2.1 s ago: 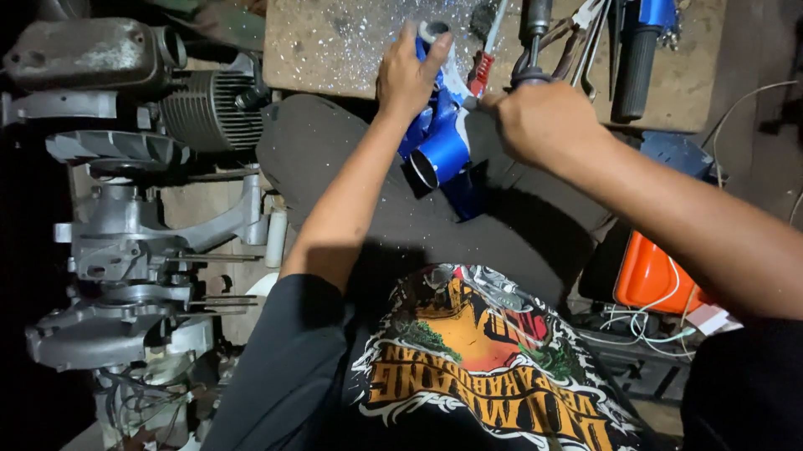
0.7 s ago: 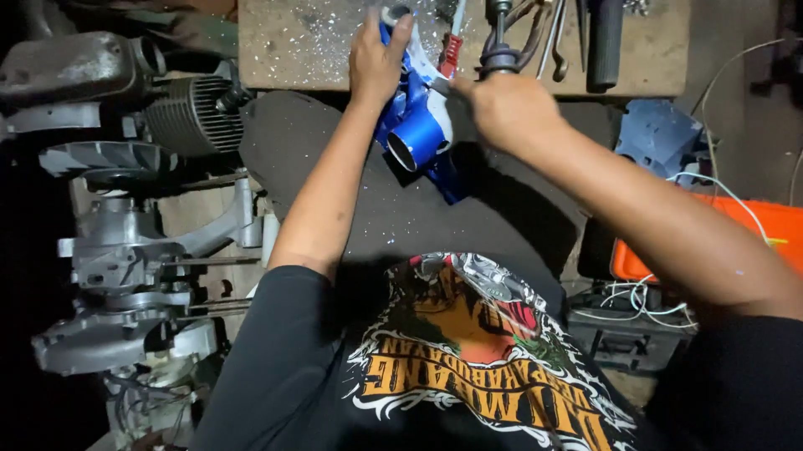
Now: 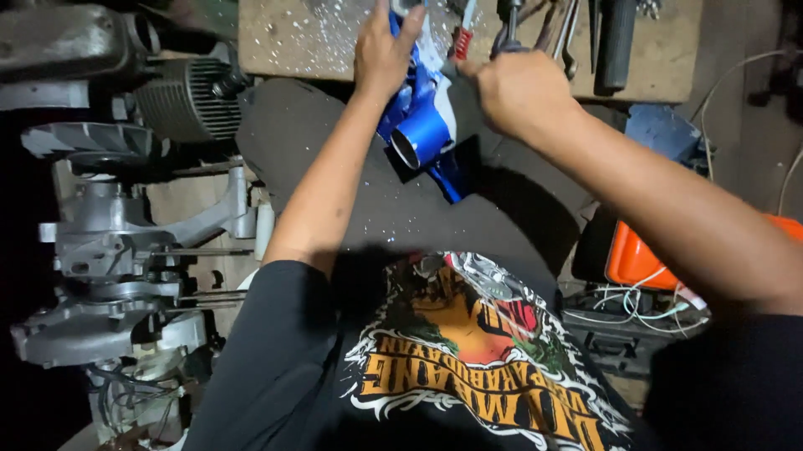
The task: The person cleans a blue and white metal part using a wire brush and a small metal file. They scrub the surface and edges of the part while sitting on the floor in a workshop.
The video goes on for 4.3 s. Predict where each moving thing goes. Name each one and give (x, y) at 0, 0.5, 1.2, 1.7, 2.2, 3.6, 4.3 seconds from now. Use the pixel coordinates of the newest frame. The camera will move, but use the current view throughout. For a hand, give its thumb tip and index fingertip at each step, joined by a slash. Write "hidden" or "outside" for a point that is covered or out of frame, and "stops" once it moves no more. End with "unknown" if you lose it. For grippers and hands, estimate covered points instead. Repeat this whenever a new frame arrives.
right hand: (496, 82)/(465, 57) (503, 88)/(472, 62) (505, 88)/(472, 64) (496, 90)/(468, 72) (502, 88)/(474, 73) (496, 110)/(457, 69) (493, 105)/(455, 68)

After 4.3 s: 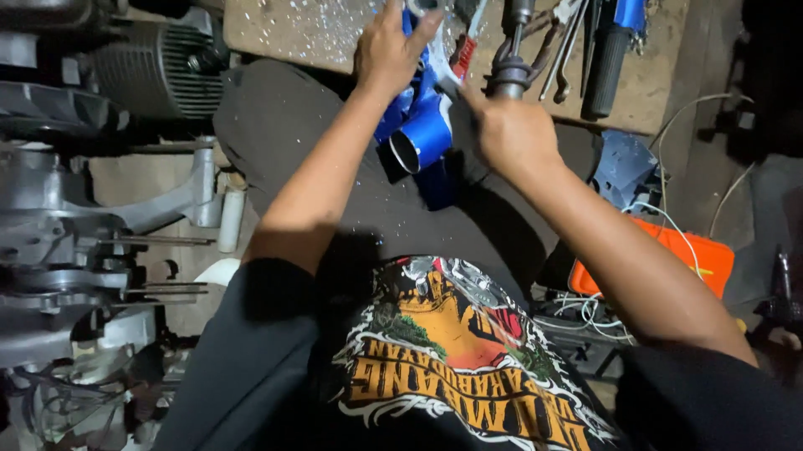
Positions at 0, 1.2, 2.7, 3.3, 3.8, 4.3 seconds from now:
left hand: (433, 27)/outside (435, 22)/outside (425, 22)/outside (424, 20)/outside (424, 19)/outside (421, 18)/(410, 1)
right hand: (498, 127)/(465, 85) (492, 111)/(464, 72) (496, 124)/(463, 82) (492, 130)/(463, 86) (472, 118)/(460, 81) (479, 128)/(460, 87)

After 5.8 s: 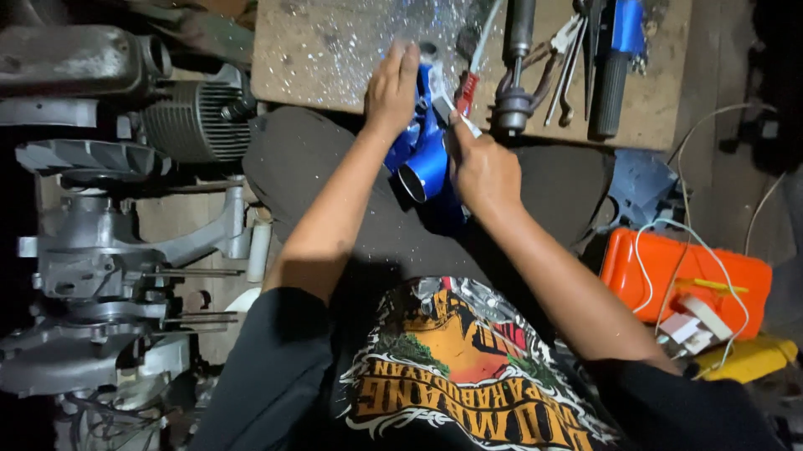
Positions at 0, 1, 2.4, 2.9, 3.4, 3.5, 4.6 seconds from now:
blue and white metal handlebar housing: (427, 144) (439, 149) hidden hidden (504, 172) (523, 116) (493, 104)
small flat metal file: (449, 115) (477, 126) hidden hidden hidden hidden (562, 43)
left hand: (410, 51)/(408, 35) (442, 106)/(400, 57) (392, 320)/(380, 286) (374, 285)/(350, 248) (414, 301)/(418, 254) (436, 305)/(418, 237) (327, 197)/(305, 172)
right hand: (461, 144)/(451, 104) (455, 136)/(477, 125) unknown

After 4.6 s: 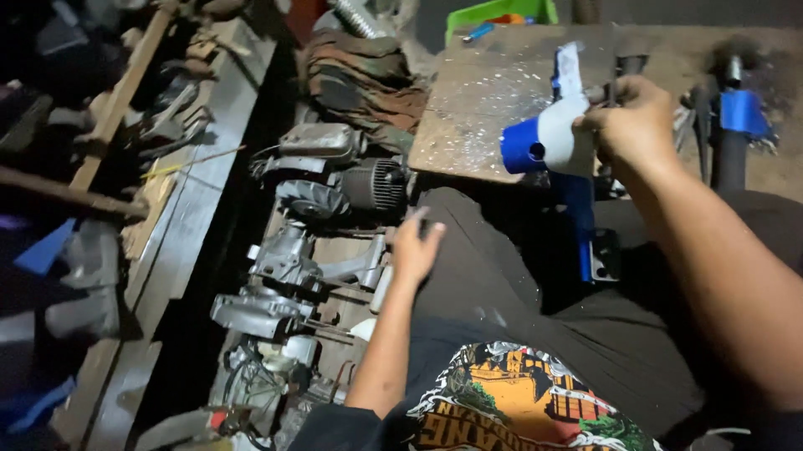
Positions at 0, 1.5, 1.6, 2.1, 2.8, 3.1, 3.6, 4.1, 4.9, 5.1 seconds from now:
blue and white metal handlebar housing: (562, 140) (578, 177) (580, 169) (547, 101) (552, 114) (547, 121) (538, 125) (502, 101) (495, 123) (499, 130)
small flat metal file: (611, 95) hidden (637, 92) (594, 48) (592, 47) (585, 53) (577, 48) (466, 40) (462, 107) (457, 121)
left hand: (439, 226)/(427, 209) (453, 282)/(467, 233) (442, 198)/(449, 136) (360, 44)/(335, 4) (449, 214)/(434, 184) (449, 241)/(408, 197) (482, 117)/(464, 70) (500, 105)/(465, 93) (513, 127)/(484, 137) (511, 136)/(486, 146)
right hand: (578, 124)/(592, 99) (600, 156)/(619, 139) (603, 139)/(622, 112) (571, 91)/(585, 68) (574, 91)/(585, 73) (565, 100)/(577, 86) (563, 98)/(570, 84) (479, 68)/(494, 42) (482, 112)/(480, 88) (481, 126)/(475, 103)

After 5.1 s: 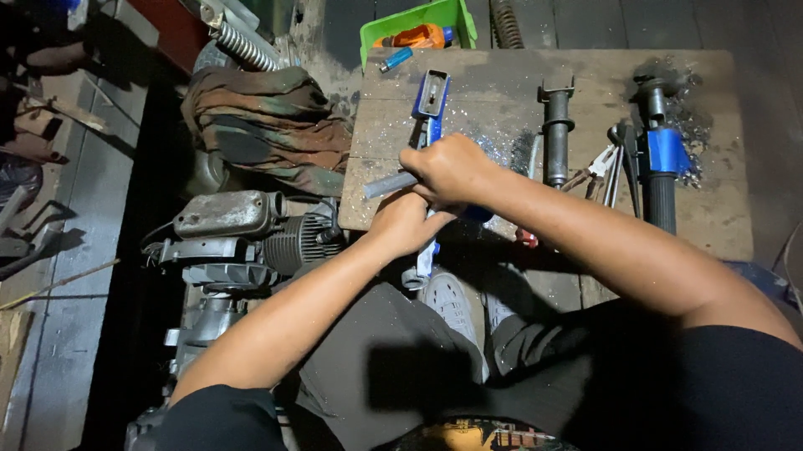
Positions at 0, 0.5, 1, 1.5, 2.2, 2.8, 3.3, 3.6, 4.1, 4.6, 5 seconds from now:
blue and white metal handlebar housing: (439, 198) (450, 197) (455, 194) (431, 195) (435, 195) (433, 189) (454, 217) (438, 232) (423, 242) (470, 254) (502, 232)
small flat metal file: (391, 184) (426, 122) (459, 121) (450, 137) (448, 161) (437, 157) (460, 180) (448, 198) (434, 204) (510, 206) (526, 195)
left hand: (455, 215)/(428, 221) (460, 222)/(440, 215) (459, 197)/(448, 196) (422, 199)/(416, 184) (423, 173)/(401, 177) (431, 161)/(420, 180) (449, 194)/(442, 217) (439, 215)/(417, 225) (411, 224)/(389, 229) (502, 257)/(476, 250) (528, 236)/(499, 231)
right hand: (419, 187)/(409, 163) (422, 142)/(430, 133) (462, 139)/(465, 120) (461, 147)/(458, 121) (451, 170)/(461, 162) (442, 158)/(462, 164) (465, 183)/(487, 187) (451, 199)/(477, 199) (431, 215)/(461, 208) (502, 210)/(511, 204) (520, 201)/(527, 199)

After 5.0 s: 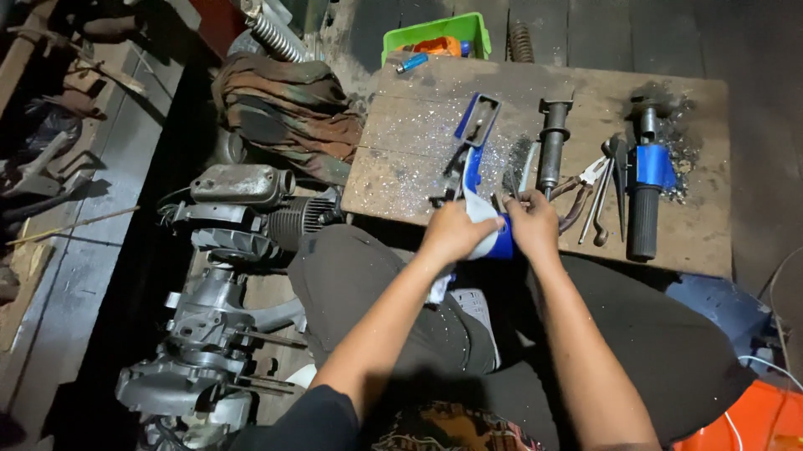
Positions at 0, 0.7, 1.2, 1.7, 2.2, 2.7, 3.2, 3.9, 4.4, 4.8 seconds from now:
blue and white metal handlebar housing: (483, 219) (476, 199) (466, 195) (465, 198) (463, 200) (464, 199) (467, 202) (468, 202) (463, 204) (460, 198)
small flat metal file: (514, 194) (530, 185) (483, 184) (475, 172) (461, 160) (458, 163) (453, 164) (452, 177) (454, 173) (455, 169)
left hand: (505, 223)/(482, 219) (487, 209)/(468, 205) (477, 205)/(457, 210) (473, 209)/(456, 213) (467, 214)/(456, 213) stops
right hand: (508, 198)/(516, 199) (530, 194)/(532, 184) (498, 197)/(492, 191) (499, 180)/(507, 196) (487, 169)/(494, 184) (484, 161)/(489, 173) (478, 157)/(481, 166) (472, 154)/(475, 167) (479, 175)/(481, 184) (471, 180)/(471, 184)

